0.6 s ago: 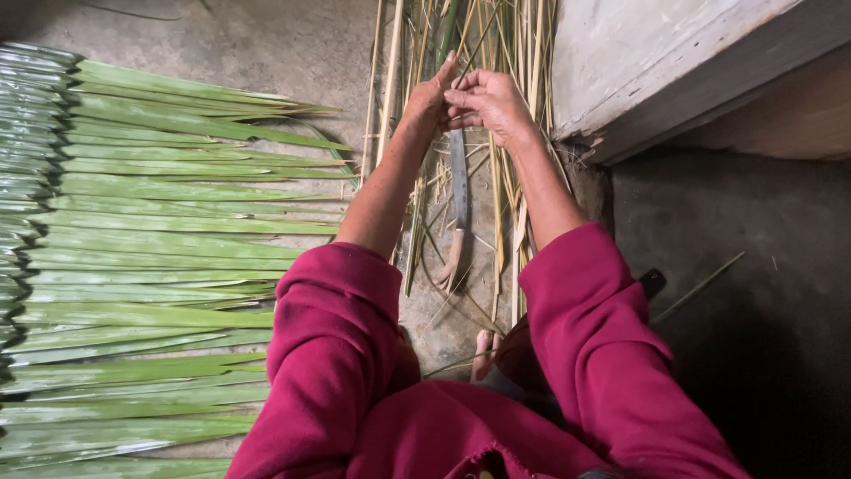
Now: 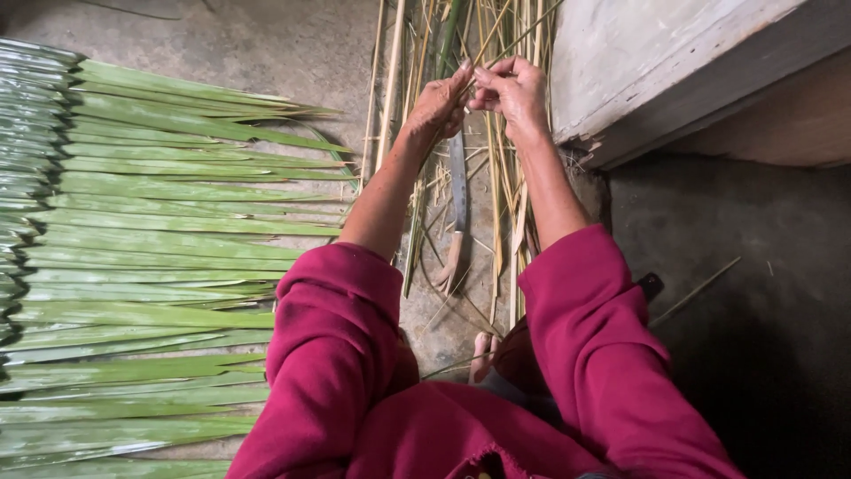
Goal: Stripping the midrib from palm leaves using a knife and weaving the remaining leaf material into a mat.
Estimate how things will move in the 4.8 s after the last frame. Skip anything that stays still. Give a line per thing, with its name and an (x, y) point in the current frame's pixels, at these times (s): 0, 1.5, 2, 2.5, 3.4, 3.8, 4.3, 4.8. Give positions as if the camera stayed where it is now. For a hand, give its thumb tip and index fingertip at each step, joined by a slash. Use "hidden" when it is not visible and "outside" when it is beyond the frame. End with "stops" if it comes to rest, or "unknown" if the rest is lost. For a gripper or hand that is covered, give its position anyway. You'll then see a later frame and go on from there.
left hand: (466, 62)/(458, 102) (456, 65)/(460, 97) (459, 53)/(472, 83) (463, 60)/(462, 96) (454, 59)/(460, 89) (452, 54)/(456, 86) (467, 52)/(467, 95) (462, 59)/(465, 92)
right hand: (482, 70)/(486, 70) (468, 82)/(470, 83) (461, 83)/(462, 85) (475, 71)/(474, 70) (458, 82)/(460, 82) (456, 85)/(457, 80) (479, 62)/(478, 59) (473, 68)/(473, 66)

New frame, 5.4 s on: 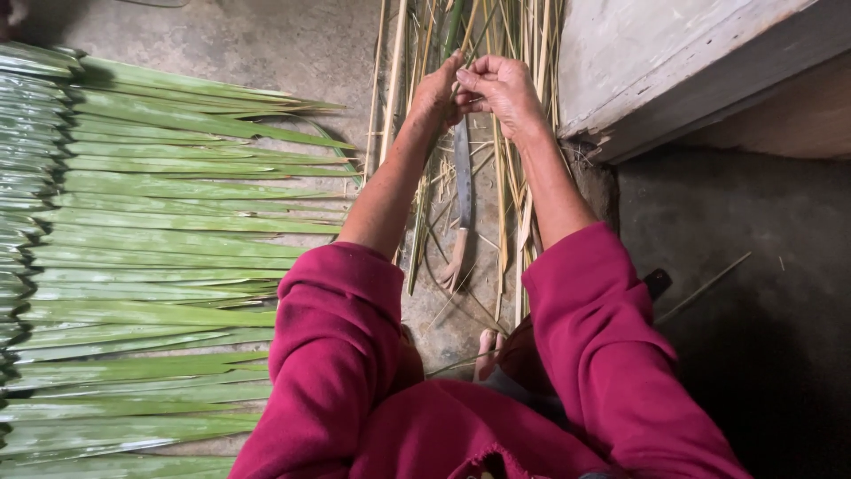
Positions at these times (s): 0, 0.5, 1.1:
thin green palm midrib strip: (461, 73) (468, 54) (457, 69)

